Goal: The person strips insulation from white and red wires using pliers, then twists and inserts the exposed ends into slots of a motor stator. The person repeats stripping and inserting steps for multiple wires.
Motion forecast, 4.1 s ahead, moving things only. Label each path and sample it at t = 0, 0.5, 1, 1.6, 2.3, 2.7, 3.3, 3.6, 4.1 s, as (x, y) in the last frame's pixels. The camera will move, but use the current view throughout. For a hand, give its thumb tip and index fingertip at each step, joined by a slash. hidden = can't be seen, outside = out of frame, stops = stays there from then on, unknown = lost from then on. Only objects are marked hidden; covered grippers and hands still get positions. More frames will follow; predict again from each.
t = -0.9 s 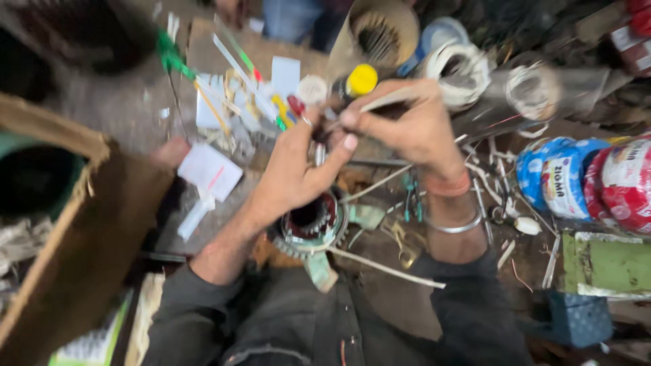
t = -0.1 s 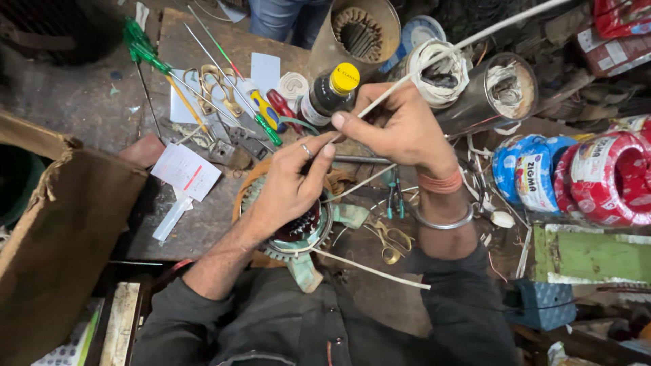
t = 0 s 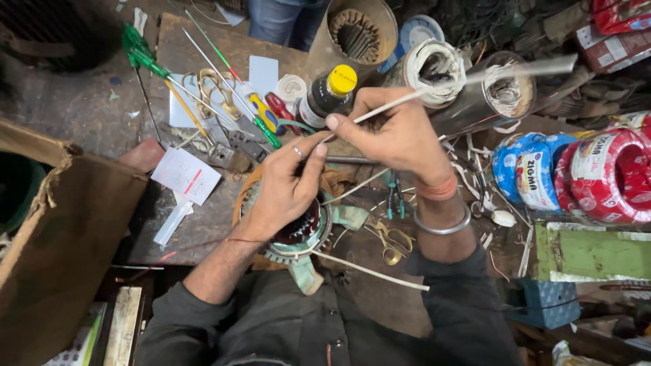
white insulating sleeve: (446, 84) (422, 107) (339, 124) (322, 145) (322, 138) (324, 155) (312, 169) (322, 189) (322, 191)
thin reddish copper lead wire: (325, 139) (315, 152) hidden hidden (332, 126) (406, 116) (332, 163) (339, 190) (345, 195)
left hand: (324, 150)/(329, 134) (316, 167)/(317, 150) (302, 190)/(287, 146) (312, 159)/(313, 133) (317, 153)/(321, 135) (311, 167)/(320, 153) (314, 195)/(310, 155) (317, 194)/(322, 177) (314, 195)/(316, 182)
right hand: (334, 125)/(358, 137) (340, 132)/(344, 116) (297, 167)/(300, 160) (296, 176)/(292, 161) (346, 107)/(346, 108) (372, 119)/(368, 109) (360, 142)/(355, 136) (378, 217)/(362, 173) (396, 229)/(373, 184)

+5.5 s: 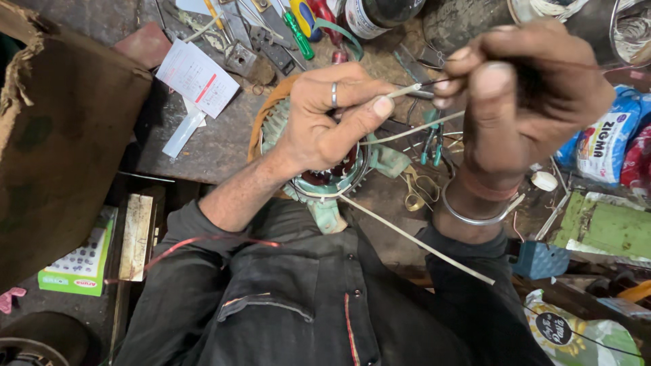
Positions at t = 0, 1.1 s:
white insulating sleeve: (400, 93) (425, 84)
thin reddish copper lead wire: (539, 63) (610, 99)
left hand: (382, 107)/(395, 95) (412, 91)/(427, 72)
right hand: (495, 68)/(502, 41) (476, 68)/(480, 49)

